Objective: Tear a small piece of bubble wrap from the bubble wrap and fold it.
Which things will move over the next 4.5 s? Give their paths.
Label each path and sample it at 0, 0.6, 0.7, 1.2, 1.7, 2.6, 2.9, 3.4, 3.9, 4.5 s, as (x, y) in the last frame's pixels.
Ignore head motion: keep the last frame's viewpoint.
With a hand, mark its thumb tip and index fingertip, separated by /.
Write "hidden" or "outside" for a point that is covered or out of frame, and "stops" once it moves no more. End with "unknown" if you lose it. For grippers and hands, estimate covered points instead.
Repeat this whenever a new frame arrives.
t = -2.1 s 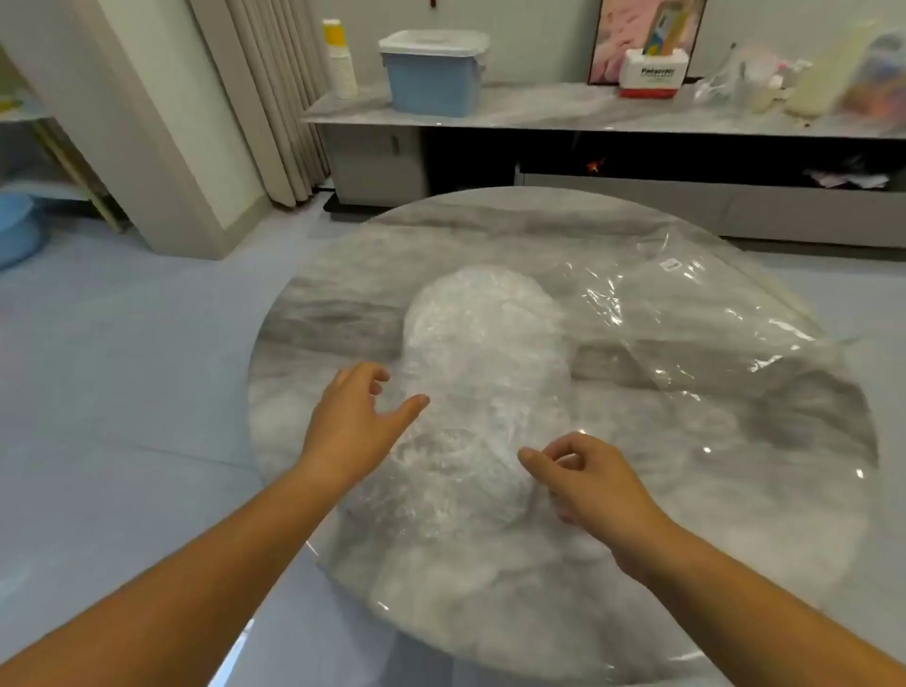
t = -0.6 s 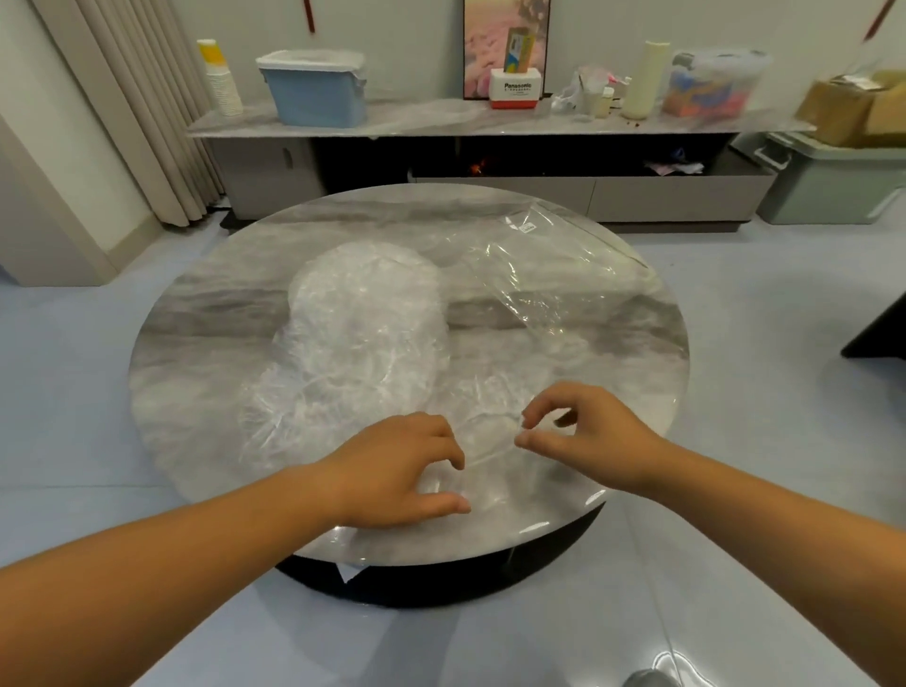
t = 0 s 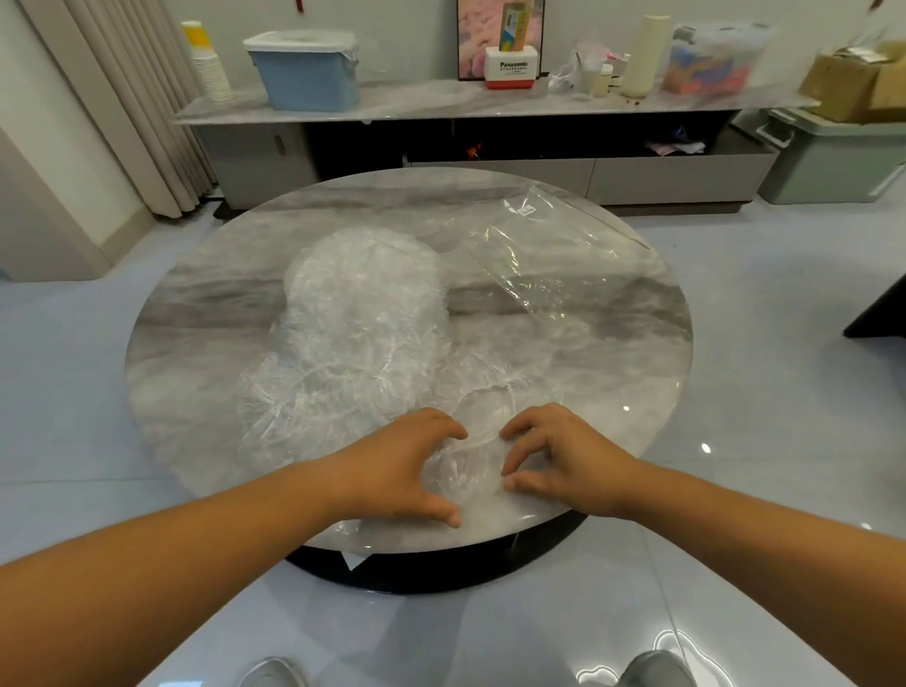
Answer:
small clear plastic wrap piece: (486, 422) (489, 415) (492, 411) (477, 426) (473, 420) (465, 438) (461, 455) (453, 465) (453, 456) (478, 448)
left hand: (464, 518)/(470, 431) (463, 466)/(460, 466) (465, 448)/(459, 457) (472, 428)/(443, 434) (469, 425)/(436, 404) (465, 430)/(447, 386) (463, 446)/(447, 402) (458, 443)/(418, 438) (460, 427)/(435, 430) (474, 398)/(465, 383)
right hand: (500, 485)/(499, 477) (520, 432)/(525, 441) (525, 419)/(529, 431) (497, 409)/(502, 382) (492, 366)/(493, 369) (491, 426)/(486, 417) (487, 465)/(481, 457) (479, 487)/(470, 467) (477, 494)/(479, 469) (484, 478)/(483, 486)

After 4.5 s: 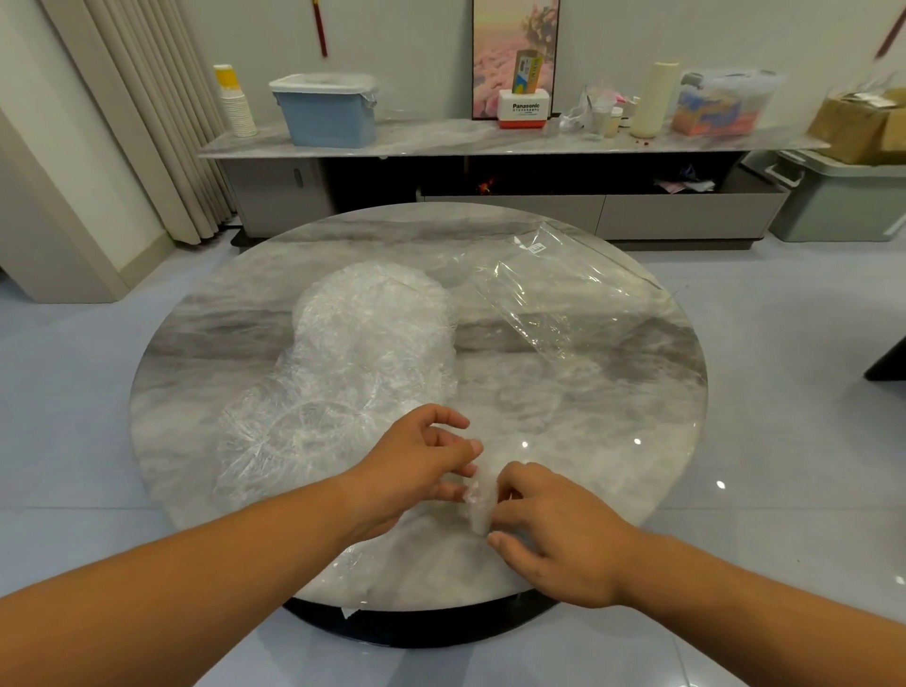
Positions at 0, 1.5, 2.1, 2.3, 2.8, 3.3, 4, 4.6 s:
small clear plastic wrap piece: (483, 499) (497, 478) (499, 483) (501, 481) (479, 456) (509, 393) (590, 308) (586, 339)
transparent plastic bag: (559, 290) (559, 290) (559, 290) (559, 290) (559, 290) (559, 290) (561, 283) (586, 298)
left hand: (480, 445)/(470, 427) (484, 483)/(472, 471) (497, 483)/(487, 474) (499, 476)/(508, 476) (497, 431)/(503, 450) (509, 389)/(507, 374) (594, 364)/(563, 372) (574, 394)/(550, 367)
right hand: (488, 534)/(487, 540) (533, 432)/(527, 426) (512, 432)/(518, 426) (512, 448)/(517, 440) (513, 476)/(486, 472) (536, 362)/(514, 389) (612, 294)/(610, 321) (617, 342)/(592, 344)

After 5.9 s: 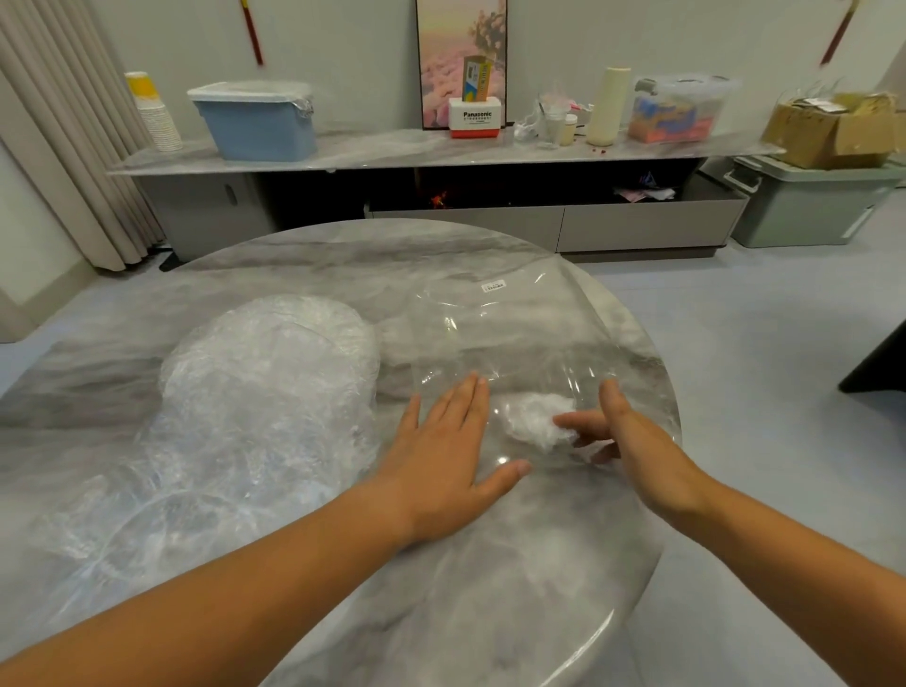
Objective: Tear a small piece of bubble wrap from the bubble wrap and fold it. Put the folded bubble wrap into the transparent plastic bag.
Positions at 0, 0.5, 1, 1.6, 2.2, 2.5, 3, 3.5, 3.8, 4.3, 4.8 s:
small clear plastic wrap piece: (537, 419) (543, 354) (546, 333) (552, 357) stops
small clear plastic wrap piece: hidden hidden hidden hidden (222, 554) (172, 584) (222, 572) (366, 629) (367, 618) (352, 616) (360, 578)
transparent plastic bag: (521, 354) (507, 346) (497, 344) (502, 347) (513, 347) stops
left hand: (522, 464)/(486, 379) (529, 475)/(512, 393) (521, 467)/(507, 411) (506, 469)/(491, 405) (172, 533)/(173, 494) (133, 585)/(137, 554) (159, 604)/(170, 550) outside/(335, 686) outside (307, 625)/(299, 658) (331, 603)/(302, 592)
right hand: (613, 374)/(552, 416) (615, 310)/(538, 356) (582, 288)/(550, 321) (596, 355)/(594, 387) (284, 510)/(306, 550) (215, 557)/(209, 610) (313, 512)/(292, 546) (409, 626)/(429, 620) outside (397, 638)/(396, 662) (392, 602)/(400, 600)

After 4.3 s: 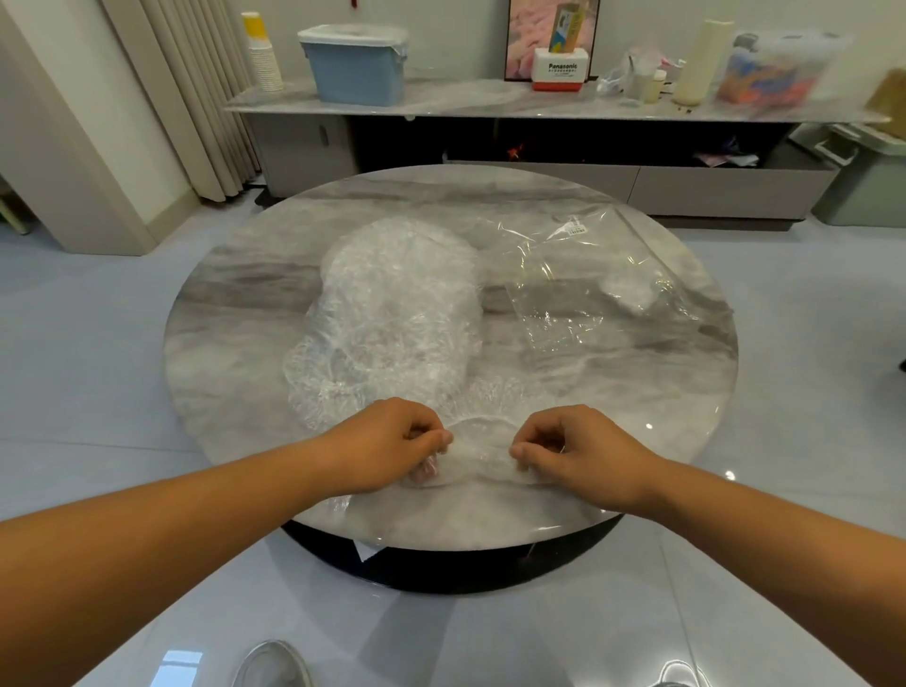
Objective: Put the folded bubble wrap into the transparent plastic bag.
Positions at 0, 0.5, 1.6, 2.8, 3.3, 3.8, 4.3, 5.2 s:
small clear plastic wrap piece: (481, 432) (480, 418) (467, 434) (476, 452) (460, 450) (492, 433) (509, 443) (516, 439)
left hand: (450, 434)/(443, 455) (461, 429)/(438, 421) (461, 431)/(421, 406) (453, 435)/(409, 431) (448, 434)/(422, 430) (453, 388)/(471, 423) (470, 396)/(484, 417) (521, 418)/(506, 411)
right hand: (514, 449)/(513, 462) (502, 437)/(506, 438) (474, 445)/(467, 441) (514, 462)/(502, 454) (479, 488)/(464, 481) (514, 486)/(481, 467) (522, 478)/(509, 479) (579, 366)/(559, 390)

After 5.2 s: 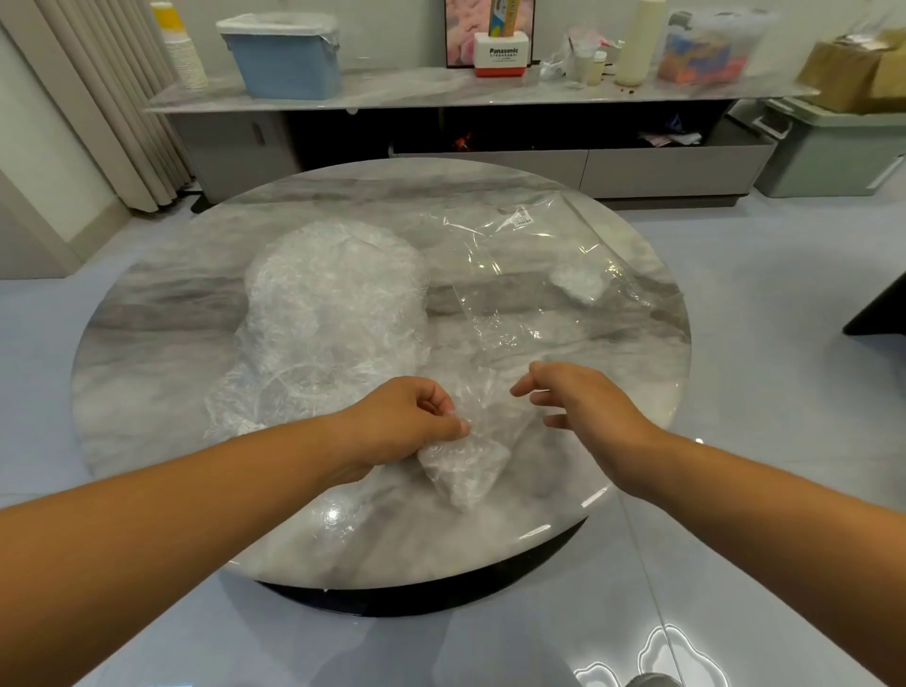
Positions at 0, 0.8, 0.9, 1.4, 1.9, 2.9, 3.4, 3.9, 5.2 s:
small clear plastic wrap piece: (467, 453) (461, 447) (458, 455) (452, 457) (435, 444) (572, 260) (585, 326) (583, 328) (586, 273)
transparent plastic bag: (542, 272) (542, 272) (542, 272) (542, 272) (542, 272) (533, 255) (544, 268) (551, 268) (558, 257)
left hand: (470, 429)/(455, 423) (454, 441)/(441, 415) (457, 444)/(446, 414) (433, 428)/(457, 424) (443, 421)/(448, 409) (534, 281)/(529, 315) (564, 316)/(548, 345) (558, 347)/(536, 342) (571, 348)/(533, 302)
right hand: (527, 370)/(507, 397) (509, 347)/(478, 399) (498, 351)/(465, 402) (493, 373)/(463, 410) (467, 472)/(439, 437) (633, 222)/(586, 264) (638, 264)/(595, 324) (632, 268)/(596, 330) (647, 234)/(586, 276)

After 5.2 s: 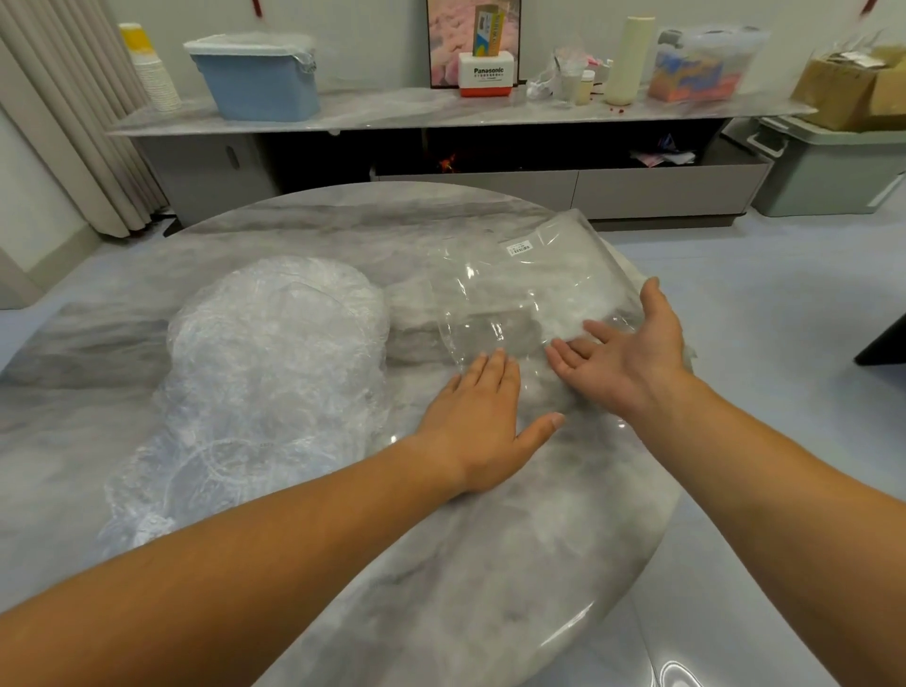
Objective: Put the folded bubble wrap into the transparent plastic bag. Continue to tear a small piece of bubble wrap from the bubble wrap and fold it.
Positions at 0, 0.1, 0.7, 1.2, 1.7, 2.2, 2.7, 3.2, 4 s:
small clear plastic wrap piece: (571, 323) (569, 320) (590, 332) (538, 323) stops
small clear plastic wrap piece: hidden hidden hidden hidden hidden (211, 546) (282, 549) (342, 553) (417, 547)
transparent plastic bag: (538, 300) (537, 299) (544, 302) (515, 300) (505, 311) stops
left hand: (553, 414)/(511, 353) (552, 415)/(511, 356) (551, 416)/(515, 384) (527, 410)/(492, 380) (456, 397)/(432, 380) (174, 596)/(185, 571) (232, 629)/(246, 564) (298, 645)/(300, 558) (388, 623)/(392, 617)
right hand: (641, 276)/(572, 321) (645, 275)/(576, 311) (656, 286)/(613, 317) (620, 292)/(590, 341) (550, 297)/(546, 334) (241, 558)/(266, 547) (327, 500)/(343, 519) (412, 469)/(410, 510) outside/(418, 626)

